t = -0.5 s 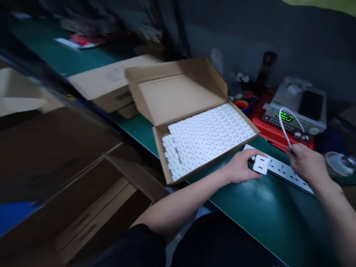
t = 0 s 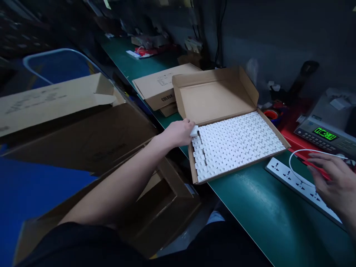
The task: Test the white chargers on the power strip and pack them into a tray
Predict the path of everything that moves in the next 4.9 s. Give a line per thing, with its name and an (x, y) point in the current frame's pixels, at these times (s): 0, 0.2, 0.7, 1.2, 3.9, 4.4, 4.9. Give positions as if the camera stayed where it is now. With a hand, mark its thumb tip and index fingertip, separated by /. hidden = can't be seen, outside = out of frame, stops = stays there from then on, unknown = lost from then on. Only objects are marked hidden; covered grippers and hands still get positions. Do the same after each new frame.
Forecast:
flat cardboard tray box of chargers: (234, 141) (234, 141) (235, 141) (235, 141) hidden hidden (206, 155)
left hand: (194, 136)/(194, 126) (190, 137)/(194, 131) (204, 131)/(204, 128) (188, 134)/(193, 133) unknown
right hand: (310, 167)/(305, 160) (285, 153)/(285, 148) (280, 148)/(286, 141) (274, 142)/(284, 137) unknown

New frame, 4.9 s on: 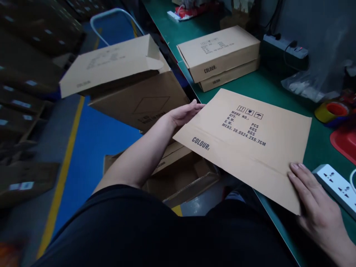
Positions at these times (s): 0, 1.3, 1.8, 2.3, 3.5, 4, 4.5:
flat cardboard tray box of chargers: (248, 141) (250, 138) (254, 135) (256, 136) (247, 133) (253, 135) (259, 137)
left hand: (199, 104)/(203, 108) (194, 124)/(200, 130) unknown
right hand: (300, 199)/(292, 175) (279, 196)/(286, 190) (278, 179)/(288, 183) (280, 181)/(288, 183) (277, 182)/(288, 182) (279, 183)/(288, 182) (280, 183)/(292, 185)

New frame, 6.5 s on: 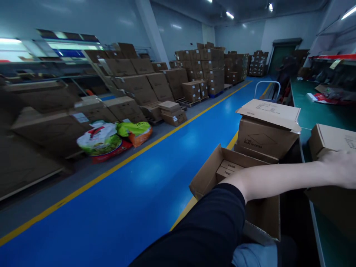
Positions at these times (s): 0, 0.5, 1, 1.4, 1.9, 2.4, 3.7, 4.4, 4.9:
flat cardboard tray box of chargers: hidden hidden outside (244, 180) (234, 196) (237, 204) (236, 215) stops
flat brown COLOUR box: (337, 141) (337, 141) (337, 141) (337, 141) (337, 141) (337, 141) (337, 141) outside outside
large cardboard carton: (242, 200) (242, 200) (242, 200) (242, 200) (230, 191) (238, 187) (232, 189) stops

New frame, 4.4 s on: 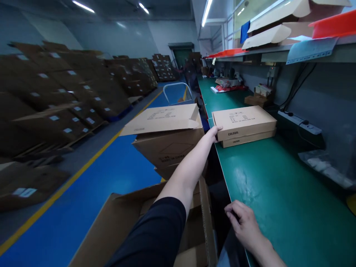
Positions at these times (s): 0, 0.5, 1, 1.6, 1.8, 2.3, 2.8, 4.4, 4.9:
flat brown COLOUR box: (244, 121) (243, 145) (231, 204) (218, 190) (213, 183) (201, 180) (132, 231) (172, 248) (172, 246)
large cardboard carton: (156, 226) (156, 226) (156, 226) (156, 226) (156, 226) (156, 226) (143, 254) (156, 233) (167, 223)
left hand: (223, 126)/(223, 129) (227, 166)/(229, 167) (168, 266)/(188, 250) (206, 207)/(208, 174) (201, 198)/(203, 176) (179, 208)/(178, 178) outside/(101, 233) (171, 259)/(181, 239) unknown
right hand: (230, 212)/(226, 215) (250, 200)/(259, 183) (252, 216)/(242, 205) (214, 189)/(204, 172) (213, 195)/(205, 180) (235, 212)/(238, 200) outside outside (206, 227)/(206, 229)

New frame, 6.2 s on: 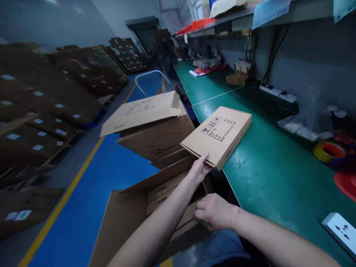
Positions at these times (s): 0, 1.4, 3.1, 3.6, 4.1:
flat brown COLOUR box: (218, 136) (109, 212) (175, 202) stops
large cardboard carton: (156, 211) (119, 257) (162, 210) (163, 206) (165, 225)
left hand: (209, 154)/(209, 156) outside (117, 245)/(111, 250) (116, 251)/(110, 254) outside/(98, 266)
right hand: (200, 220)/(199, 217) (106, 231)/(100, 208) (227, 192)/(225, 186) (229, 199)/(228, 197) (227, 212)/(230, 206)

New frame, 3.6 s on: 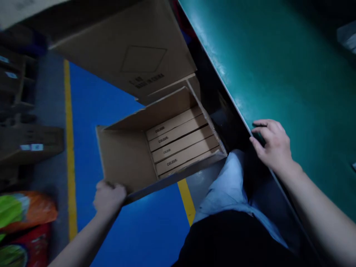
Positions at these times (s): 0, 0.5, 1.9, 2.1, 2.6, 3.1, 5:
large cardboard carton: (164, 145) (170, 158) (161, 175) (151, 177) (150, 167) (163, 159) (159, 155)
left hand: (119, 180)/(114, 181) (115, 191)/(105, 190) (106, 197)/(97, 193) (105, 196)/(98, 191) (95, 134)/(70, 126) (154, 132)/(149, 125) (154, 159)/(154, 147)
right hand: (252, 138)/(250, 135) (252, 151)/(254, 145) (215, 164)/(230, 141) (194, 162)/(213, 141) (202, 170)/(208, 149) (195, 186)/(190, 172) unknown

